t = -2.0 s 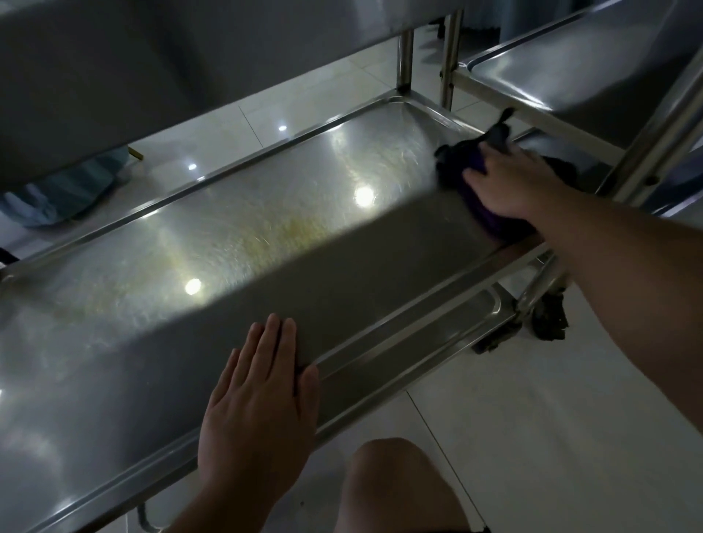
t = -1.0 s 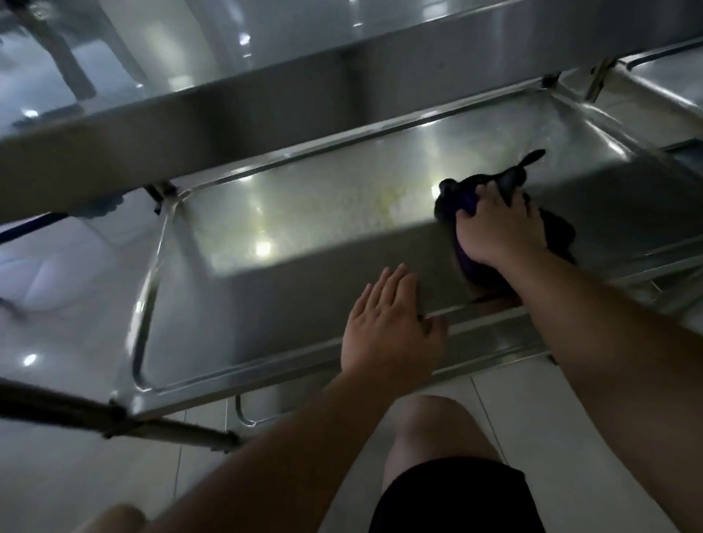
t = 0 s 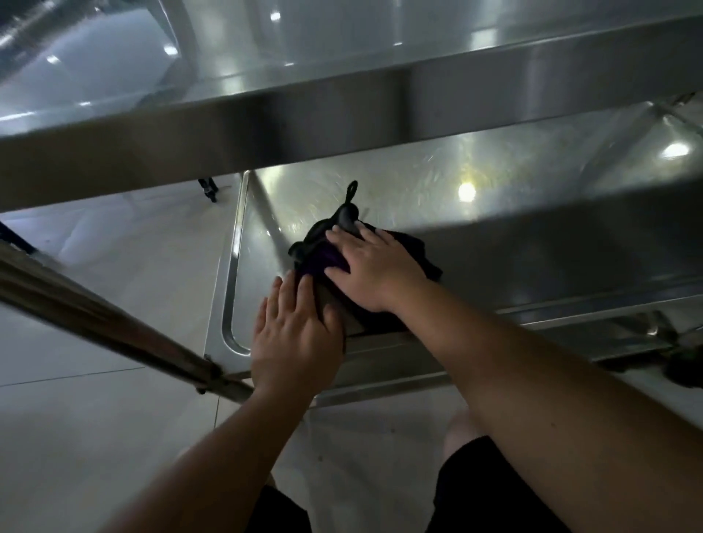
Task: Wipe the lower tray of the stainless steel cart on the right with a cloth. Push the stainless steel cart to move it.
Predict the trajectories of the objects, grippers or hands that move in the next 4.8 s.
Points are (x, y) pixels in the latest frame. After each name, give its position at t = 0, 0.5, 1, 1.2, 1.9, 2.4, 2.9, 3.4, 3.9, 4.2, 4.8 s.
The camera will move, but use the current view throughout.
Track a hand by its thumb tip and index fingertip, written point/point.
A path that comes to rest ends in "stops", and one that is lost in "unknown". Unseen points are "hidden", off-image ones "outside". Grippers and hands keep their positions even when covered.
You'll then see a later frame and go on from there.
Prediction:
purple and grey cleaning cloth: (354, 262) (475, 267) (428, 292) (513, 286) (409, 310) (384, 393) hidden hidden hidden outside outside
left hand: (327, 302)/(303, 270) (328, 304)/(304, 270) (325, 297)/(305, 270) (325, 298)/(305, 270) (325, 299)/(305, 269) (294, 364)/(291, 344) unknown
right hand: (328, 266)/(328, 232) (435, 259)/(456, 231) (386, 339)/(400, 267) (474, 288)/(489, 250) (416, 347)/(381, 284) (429, 411)/(398, 399) unknown

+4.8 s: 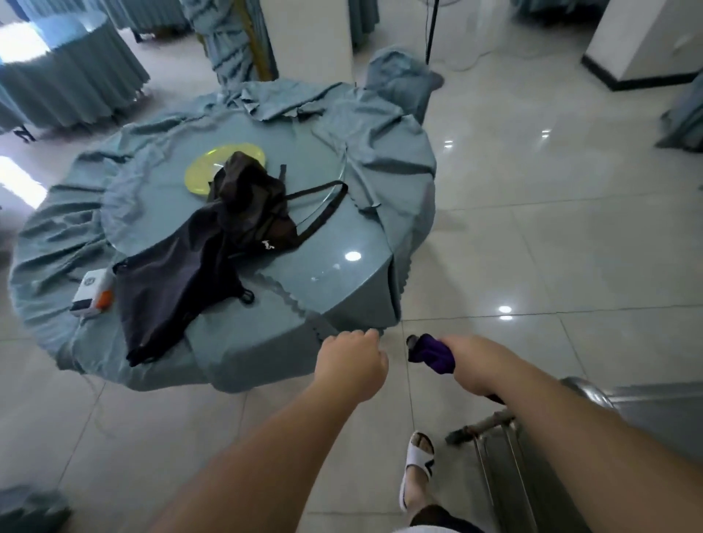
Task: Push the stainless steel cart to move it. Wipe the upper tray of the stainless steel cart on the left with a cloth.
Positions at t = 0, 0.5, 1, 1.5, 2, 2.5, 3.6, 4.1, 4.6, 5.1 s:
purple and grey cleaning cloth: (435, 354) (527, 252) (624, 237) outside outside outside outside outside outside outside
left hand: (379, 346)/(370, 350) (476, 226)/(466, 227) (575, 178)/(569, 181) outside outside outside outside outside outside outside
right hand: (456, 369)/(440, 361) (545, 262)/(535, 260) (632, 249)/(624, 248) outside outside outside outside outside outside outside

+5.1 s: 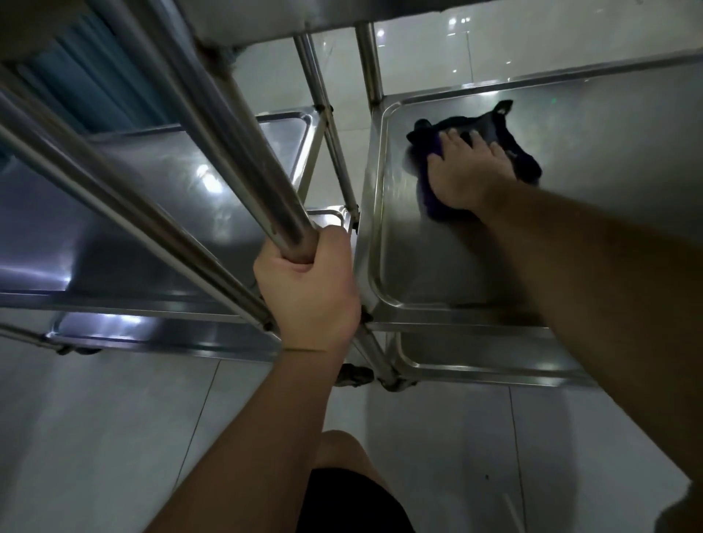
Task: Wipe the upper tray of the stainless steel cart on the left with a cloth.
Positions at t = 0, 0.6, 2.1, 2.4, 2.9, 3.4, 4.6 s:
purple and grey cleaning cloth: (467, 159) (428, 282) (615, 268) (522, 272) (589, 266) (647, 261) (495, 187)
left hand: (332, 232)/(316, 267) (328, 231)/(319, 266) (327, 237)/(330, 251) (324, 232)/(324, 247) (503, 307)/(485, 285) (462, 253)/(426, 229) (478, 263)/(432, 228)
right hand: (433, 154)/(444, 134) (404, 297)/(374, 270) (578, 275)/(568, 231) (484, 280)/(474, 235) (550, 277)/(534, 231) (603, 270)/(576, 223) (467, 203)/(450, 174)

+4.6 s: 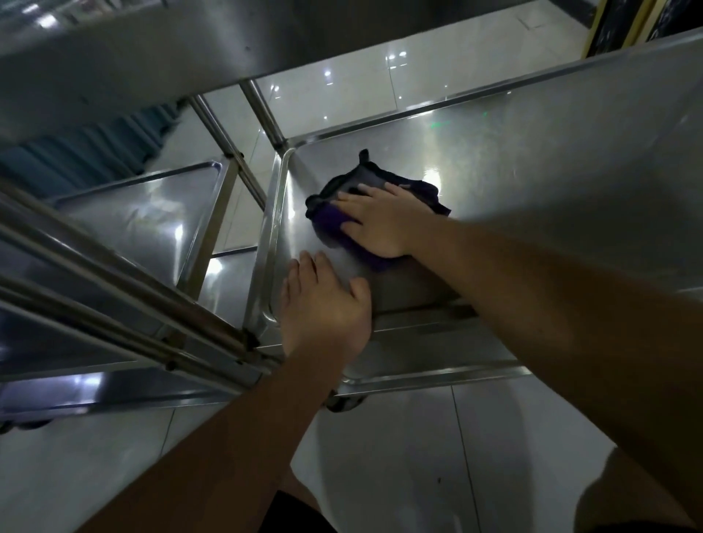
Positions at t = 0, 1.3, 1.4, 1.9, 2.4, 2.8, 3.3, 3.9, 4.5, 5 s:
purple and grey cleaning cloth: (368, 209) (643, 225) (645, 227) outside (540, 181) outside (538, 148) outside outside outside
left hand: (347, 279)/(316, 253) (406, 252)/(386, 229) (464, 241)/(439, 211) (544, 236)/(503, 207) (544, 242)/(504, 203) (549, 241)/(500, 205) (551, 245)/(506, 206) (542, 242)/(503, 209) (558, 223)/(510, 200) (687, 236)/(636, 193)
right hand: (342, 226)/(332, 203) (605, 229)/(588, 190) (600, 229)/(584, 192) outside (514, 191)/(492, 170) outside (514, 155)/(494, 137) (667, 157)/(673, 130) outside outside

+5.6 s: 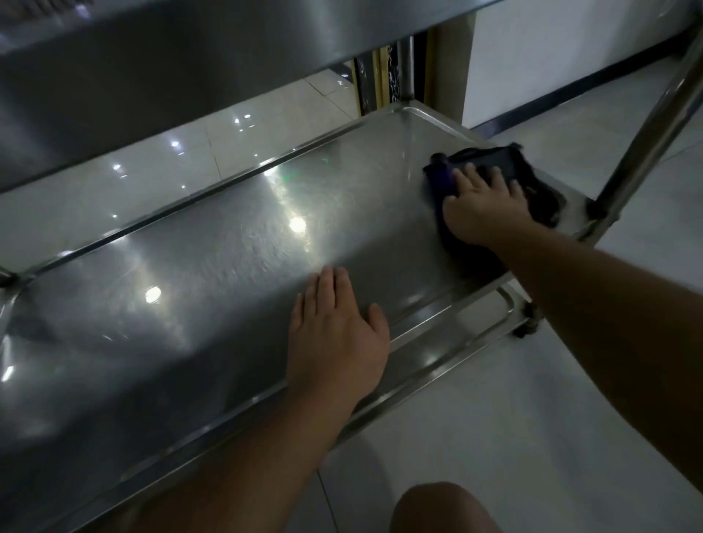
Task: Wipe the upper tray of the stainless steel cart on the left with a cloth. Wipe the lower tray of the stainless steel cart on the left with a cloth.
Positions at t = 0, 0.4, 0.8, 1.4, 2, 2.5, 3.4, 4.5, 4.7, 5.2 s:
purple and grey cleaning cloth: (489, 192) (359, 198) (474, 153) (491, 229) (454, 219) (427, 259) (227, 409) outside (275, 529) (221, 451)
left hand: (370, 299)/(335, 260) (373, 299)/(338, 258) (371, 300)/(336, 259) (368, 303)/(333, 265) (367, 305)/(332, 265) (266, 345)/(247, 304) (153, 415)/(158, 364) outside/(130, 530) outside outside
right hand: (448, 199)/(457, 171) (342, 208)/(330, 185) (454, 160)/(470, 139) (456, 245)/(480, 212) (417, 224)/(423, 194) (400, 277)/(399, 239) (236, 450)/(211, 414) outside (277, 523)/(279, 521) (209, 445)/(209, 436)

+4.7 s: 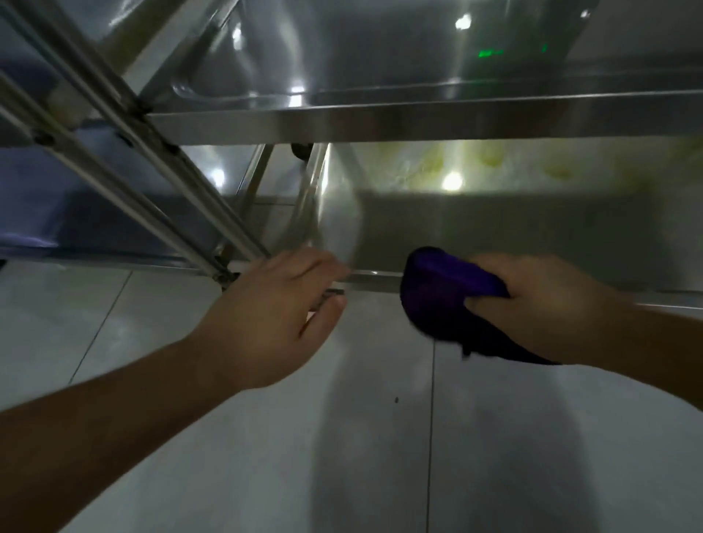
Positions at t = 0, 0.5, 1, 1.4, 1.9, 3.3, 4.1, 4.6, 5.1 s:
purple and grey cleaning cloth: (456, 299) (406, 209) (319, 250) (478, 242) (317, 225) (354, 230) (451, 246) (487, 244) outside
left hand: (338, 296)/(346, 275) (281, 273)/(275, 299) (267, 227)/(267, 231) (267, 233)/(266, 242) (269, 233)/(264, 240) (266, 230)/(260, 250) (289, 280)/(274, 281) (428, 254)/(424, 240) (502, 245)/(479, 217)
right hand: (465, 293)/(462, 295) (401, 193)/(401, 187) (293, 259)/(288, 241) (454, 243)/(465, 219) (284, 232)/(281, 214) (336, 233)/(336, 212) (429, 257)/(424, 227) (456, 264)/(445, 233) outside/(702, 223)

